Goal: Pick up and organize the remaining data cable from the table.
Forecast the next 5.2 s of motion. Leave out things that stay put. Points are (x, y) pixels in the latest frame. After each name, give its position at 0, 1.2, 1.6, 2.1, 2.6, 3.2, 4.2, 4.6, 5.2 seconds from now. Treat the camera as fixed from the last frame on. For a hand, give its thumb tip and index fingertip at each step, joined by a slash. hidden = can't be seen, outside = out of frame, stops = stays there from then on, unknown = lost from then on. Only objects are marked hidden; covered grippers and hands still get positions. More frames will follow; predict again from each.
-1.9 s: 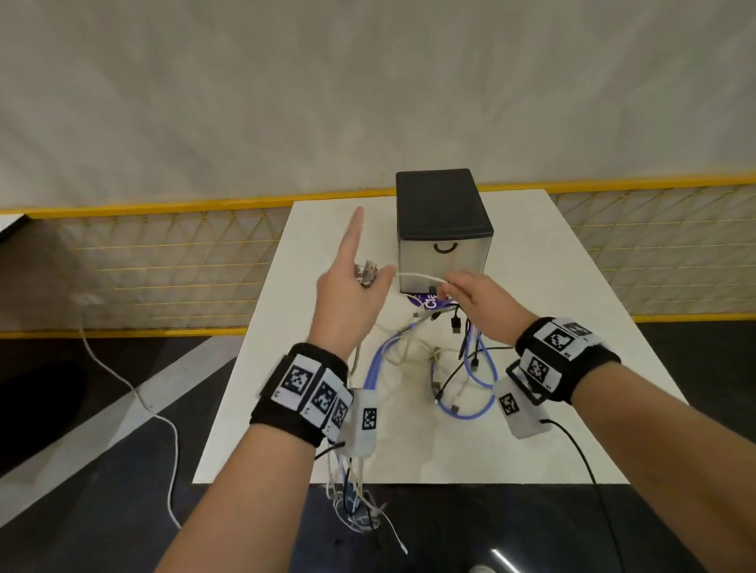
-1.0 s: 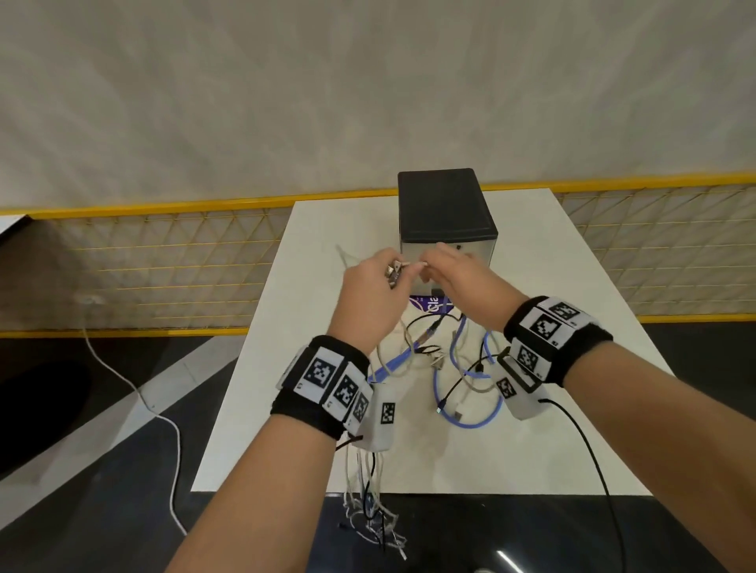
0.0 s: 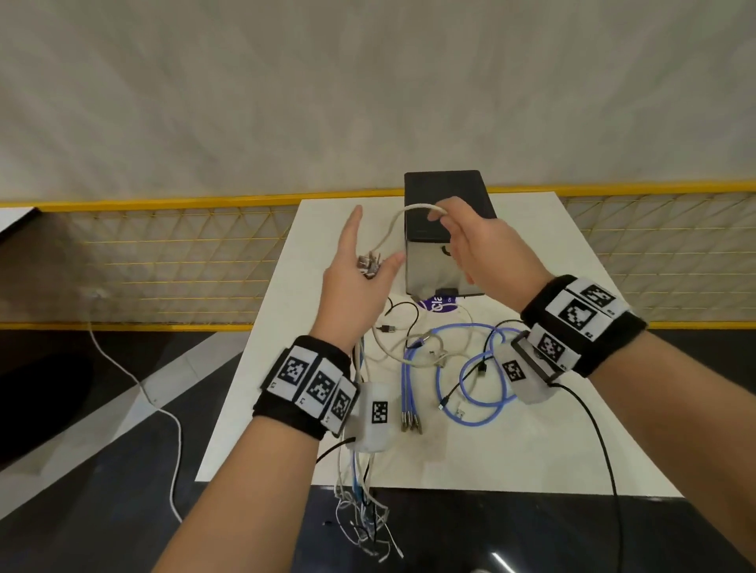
bundle of data cables: (359, 366) (313, 445) (326, 457) (333, 454) (370, 450) (398, 431) (414, 415) (416, 401) (376, 389)
white data cable: (413, 207) (376, 441) (378, 474) (392, 511) (391, 520) (441, 508) hidden hidden hidden
black data cable: (475, 366) (475, 366) (475, 366) (475, 366) (475, 366) (475, 366) (468, 324) (444, 341) (444, 312)
left hand: (406, 247)/(365, 197) (365, 318)/(360, 326) (375, 325)/(370, 335) (386, 331)/(382, 338) (395, 323)/(396, 327) (399, 310)/(414, 314) (453, 307)/(434, 296) (414, 280)/(410, 286) (364, 269)/(360, 279)
right hand: (444, 222)/(433, 215) (374, 478)/(367, 462) (390, 511)/(377, 484) (391, 557)/(372, 494) (358, 425)/(362, 447) (410, 403)/(396, 409) (462, 326)/(452, 330) (448, 356)/(446, 368) (475, 296)/(469, 310)

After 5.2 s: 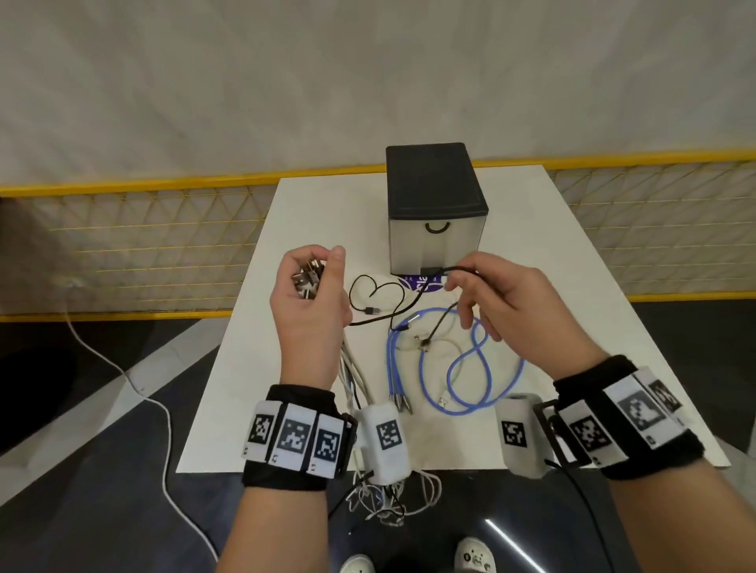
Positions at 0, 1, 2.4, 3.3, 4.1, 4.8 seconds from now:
bundle of data cables: (352, 376) (355, 402) (401, 411) (350, 358) (373, 381) (347, 369)
black data cable: (419, 293) (358, 390) hidden hidden hidden hidden
white data cable: (444, 345) (444, 345) (421, 303) (404, 212) (355, 257) (392, 221)
left hand: (336, 249)/(331, 260) (327, 291)/(329, 297) (426, 299)/(408, 292) (290, 244)/(291, 250) (415, 250)/(414, 214) (377, 222)/(380, 225)
right hand: (456, 275)/(450, 290) (357, 444)/(355, 425) (429, 302)/(423, 289) (463, 187)/(447, 199) (408, 206)/(363, 173) (437, 215)/(421, 223)

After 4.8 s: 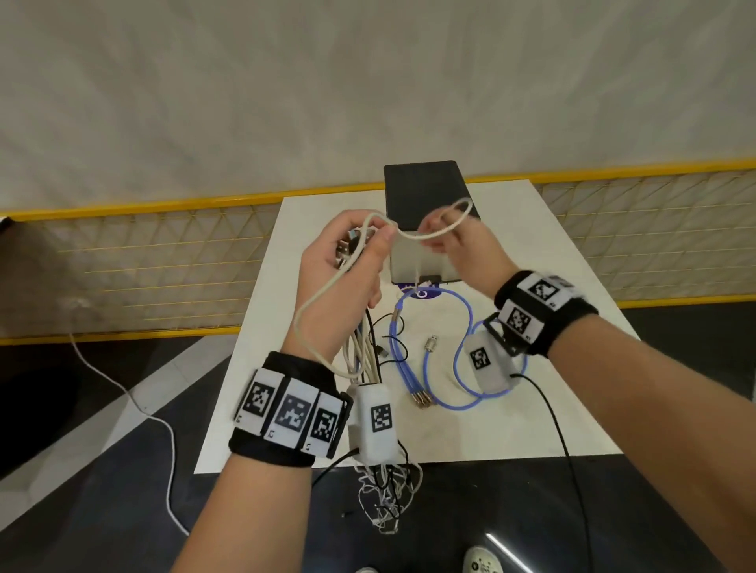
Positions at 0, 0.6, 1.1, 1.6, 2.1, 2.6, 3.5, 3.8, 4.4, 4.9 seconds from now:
bundle of data cables: (363, 354) (353, 390) (353, 391) (349, 396) (345, 412) (352, 375) (337, 376) (367, 381) (378, 399) (377, 379)
white data cable: (396, 230) (420, 160) (467, 198) (377, 295) (408, 489) hidden hidden hidden hidden hidden
thin black cable: (392, 333) (392, 333) (392, 333) (392, 333) (392, 333) (392, 333) (390, 326) (401, 336) (410, 366) (389, 348)
left hand: (386, 228)/(389, 231) (366, 272)/(367, 269) (367, 280)/(367, 272) (353, 282)/(351, 279) (365, 300)/(364, 300) (329, 261)/(334, 268) (335, 273)/(331, 281) (397, 282)/(385, 279) (413, 296)/(410, 294) (375, 268)/(376, 266)
right hand: (435, 225)/(421, 232) (454, 195)/(436, 208) (483, 170)/(457, 177) (417, 324)/(393, 315) (412, 392)/(398, 369) (363, 442)/(360, 417) (385, 367)/(376, 359) (416, 320)/(413, 303) (428, 314)/(431, 259) (393, 332)/(380, 336)

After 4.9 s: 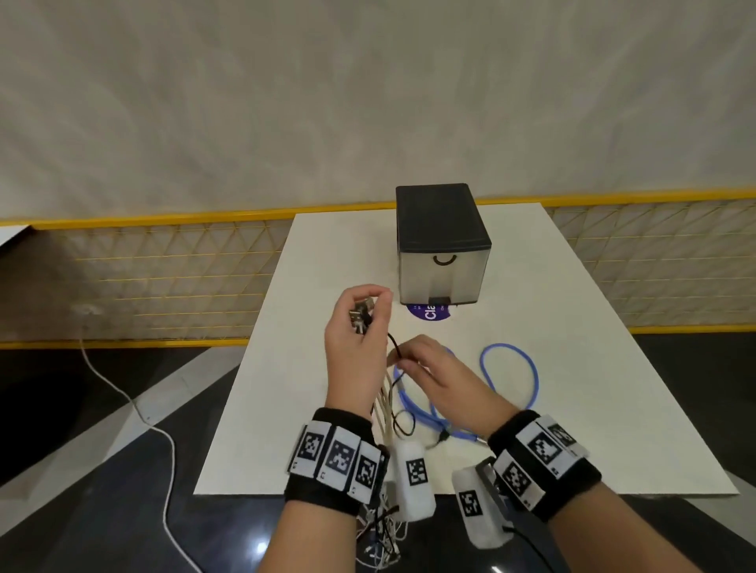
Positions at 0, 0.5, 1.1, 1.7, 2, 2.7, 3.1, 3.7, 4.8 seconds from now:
bundle of data cables: (384, 408) (356, 400) (339, 421) (351, 448) (380, 425) (422, 406) (469, 411) (559, 342) (541, 428)
thin black cable: (398, 378) (383, 397) (378, 418) (385, 433) (402, 434) (415, 434) (423, 434) (506, 361) (483, 451)
blue multi-head cable: (478, 384) (478, 384) (478, 384) (450, 378) (420, 417) (422, 488) (394, 517) (476, 523) outside
left hand: (386, 294)/(387, 292) (327, 283)/(330, 288) (340, 310)/(328, 310) (354, 345)/(356, 337) (403, 321)/(398, 309) (477, 307)/(484, 284) (434, 274)/(482, 280) (455, 443)/(454, 468) (442, 497)/(447, 523)
right hand: (401, 359)/(389, 362) (413, 449)/(413, 465) (442, 422)/(426, 402) (426, 395)/(426, 386) (432, 376)/(421, 359) (401, 388)/(398, 376) (447, 291)/(455, 346) (566, 136)/(576, 213) (500, 271)/(535, 336)

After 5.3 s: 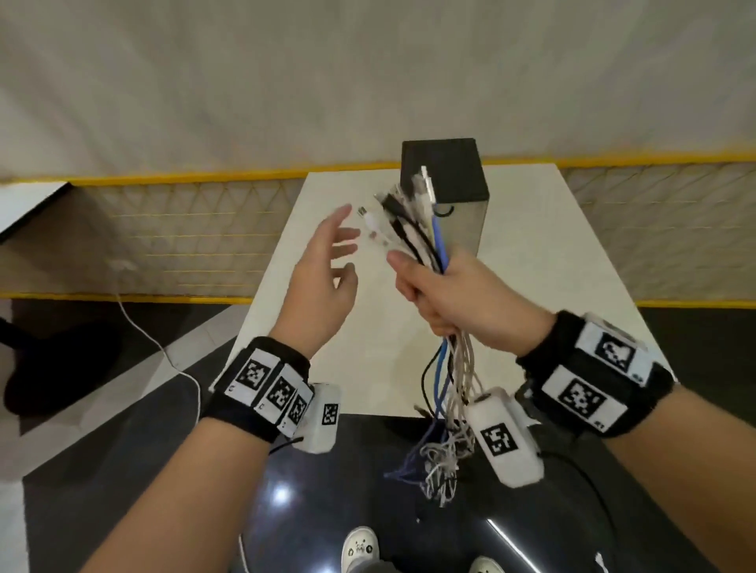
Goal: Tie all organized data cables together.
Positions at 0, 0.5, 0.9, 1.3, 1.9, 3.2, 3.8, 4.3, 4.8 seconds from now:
bundle of data cables: (455, 343) (472, 373) (471, 328) (489, 336) (466, 282) (403, 263) (390, 268) (341, 289) (398, 309)
blue multi-head cable: (439, 390) (460, 396) (441, 265) (481, 352) (463, 305) (419, 304) (398, 302) (358, 306) (370, 341)
left hand: (350, 267)/(354, 210) (416, 317)/(454, 280) (422, 246)/(433, 247) (444, 298)/(486, 226) (417, 211)/(425, 220) (387, 189)/(409, 208) (386, 192)/(392, 216) (337, 207)/(337, 216) (412, 321)/(390, 299)
right hand: (390, 252)/(418, 294) (411, 330)/(435, 328) (426, 307)/(457, 330) (441, 281)/(455, 293) (456, 287)/(453, 297) (426, 289)/(413, 320) (380, 317)/(395, 265) (370, 332)/(383, 344) (381, 354)/(386, 334)

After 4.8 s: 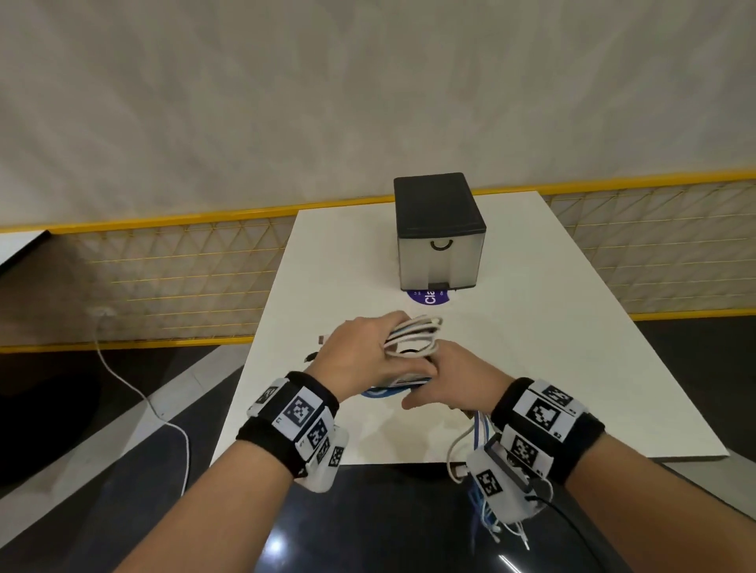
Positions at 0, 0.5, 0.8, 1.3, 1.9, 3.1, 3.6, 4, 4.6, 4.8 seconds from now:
bundle of data cables: (416, 352) (442, 349) (434, 338) (426, 334) (415, 338) (358, 346) (407, 400) (410, 390) (364, 334) (359, 317)
blue multi-head cable: (390, 389) (469, 416) (460, 403) (457, 372) (423, 367) (346, 358) (394, 412) (392, 410) (370, 340) (364, 323)
left hand: (434, 366)/(407, 342) (435, 356)/(424, 336) (422, 344)/(419, 344) (425, 333)/(421, 327) (451, 328)/(440, 308) (397, 323)/(376, 329) (447, 402)/(433, 386) (427, 394)/(424, 381) (386, 331)/(382, 317) (380, 310)/(373, 288)
right hand: (402, 401)/(404, 379) (447, 384)/(448, 367) (430, 368)/(437, 362) (447, 349)/(440, 341) (425, 371)/(410, 268) (440, 388)/(425, 393) (433, 387)/(429, 385) (439, 405)/(427, 371) (455, 382)/(465, 363) (454, 370)/(461, 368)

